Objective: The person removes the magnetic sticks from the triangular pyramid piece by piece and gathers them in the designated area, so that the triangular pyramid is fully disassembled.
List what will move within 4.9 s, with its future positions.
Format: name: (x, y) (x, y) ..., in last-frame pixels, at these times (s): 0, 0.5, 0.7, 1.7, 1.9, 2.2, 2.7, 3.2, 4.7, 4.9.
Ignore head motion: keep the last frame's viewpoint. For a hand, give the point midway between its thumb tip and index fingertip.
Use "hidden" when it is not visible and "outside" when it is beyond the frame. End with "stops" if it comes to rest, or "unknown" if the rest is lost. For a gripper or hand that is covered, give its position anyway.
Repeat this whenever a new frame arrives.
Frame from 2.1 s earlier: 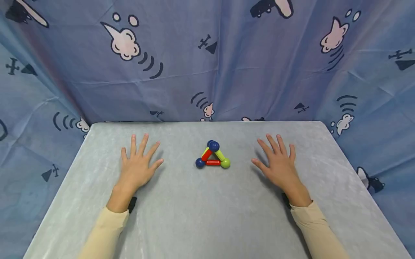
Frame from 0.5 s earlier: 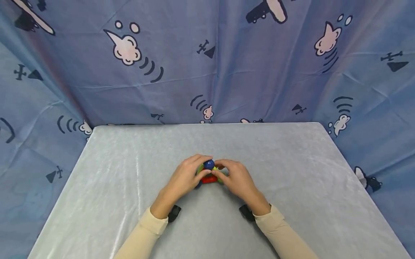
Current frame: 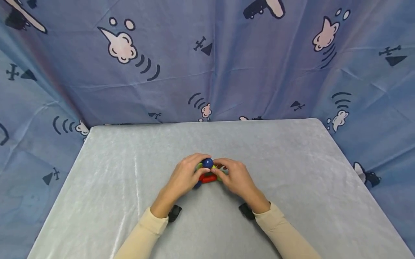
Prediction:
dark blue ball: (207, 163) (206, 162) (200, 161) (178, 170) stops
red magnetic stick: hidden (201, 177) (199, 175) (189, 178) stops
left hand: (218, 164) (216, 163) (210, 161) (187, 171) stops
right hand: (218, 167) (219, 168) (222, 168) (247, 174) (248, 175) (247, 176) (210, 167) (193, 170) (192, 178) (192, 178)

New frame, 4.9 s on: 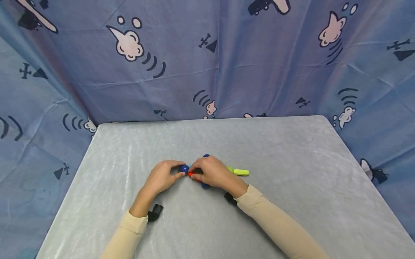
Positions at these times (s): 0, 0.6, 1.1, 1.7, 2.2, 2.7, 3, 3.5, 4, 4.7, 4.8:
magnetic stick-and-ball structure: (214, 173) (215, 174) (215, 173) (214, 172) (216, 171) (222, 169) stops
dark blue ball: (184, 170) (184, 170) (184, 169) (183, 168) (183, 168) (182, 162) (180, 148) (181, 140) stops
light blue magnetic stick: hidden (194, 165) (194, 165) (194, 165) (198, 165) (203, 164) stops
red magnetic stick: (194, 176) (194, 176) (194, 177) (195, 177) (195, 177) (202, 176) stops
right hand: (197, 175) (197, 175) (197, 176) (219, 168) (233, 172) (239, 170) stops

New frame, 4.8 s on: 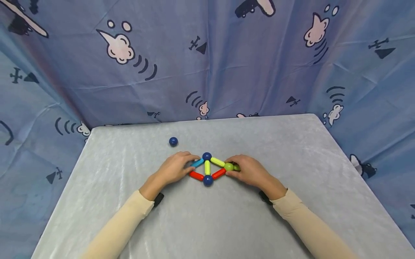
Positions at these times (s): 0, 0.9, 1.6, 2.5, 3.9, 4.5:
light blue magnetic stick: (198, 163) (196, 164) (195, 164) (174, 159) (162, 152) (161, 153)
left hand: (204, 164) (204, 164) (200, 165) (180, 158) (167, 152) (170, 151)

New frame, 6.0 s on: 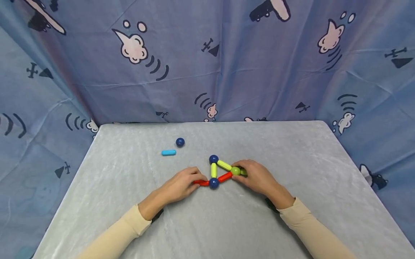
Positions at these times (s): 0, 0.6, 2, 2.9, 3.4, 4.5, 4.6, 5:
red magnetic stick: (202, 183) (202, 184) (195, 181) (174, 163) (169, 159) stops
left hand: (210, 184) (211, 184) (200, 182) (180, 164) (174, 160) (173, 158) (175, 157) (194, 163)

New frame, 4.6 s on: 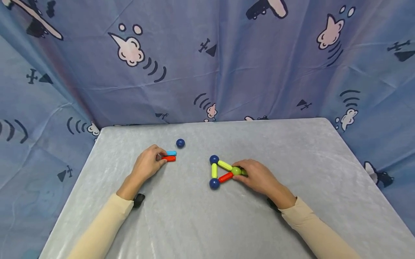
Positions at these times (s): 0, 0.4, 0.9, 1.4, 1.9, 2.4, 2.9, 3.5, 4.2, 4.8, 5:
magnetic stick-and-ball structure: (222, 172) (221, 172) (220, 173) (220, 174) (220, 174) (219, 174) (221, 175) (228, 171) (232, 168) stops
dark blue ball: (214, 160) (211, 161) (209, 165) (208, 164) (208, 164) (206, 166) (199, 167) (191, 170) stops
left hand: (175, 158) (194, 164) (213, 165) (217, 163) (218, 163) (216, 166) (209, 167) (201, 171) stops
right hand: (240, 173) (238, 171) (234, 169) (223, 165) (222, 167) (230, 167) (239, 169) (245, 170) (208, 173) stops

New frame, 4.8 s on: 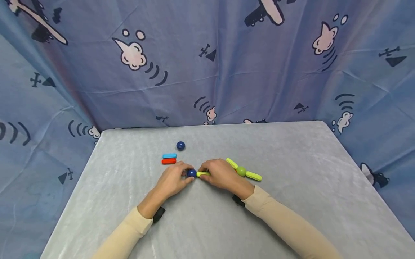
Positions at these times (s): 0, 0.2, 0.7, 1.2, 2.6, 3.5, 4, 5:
magnetic stick-and-ball structure: (233, 169) (233, 169) (233, 170) (225, 174) stops
dark blue ball: (192, 173) (192, 173) (192, 173) (191, 174) (192, 173) (183, 148) (192, 144) (190, 146)
left hand: (201, 174) (201, 174) (201, 174) (201, 174) (201, 173) (193, 147) (200, 143) (197, 149)
right hand: (206, 174) (206, 174) (207, 176) (222, 174) stops

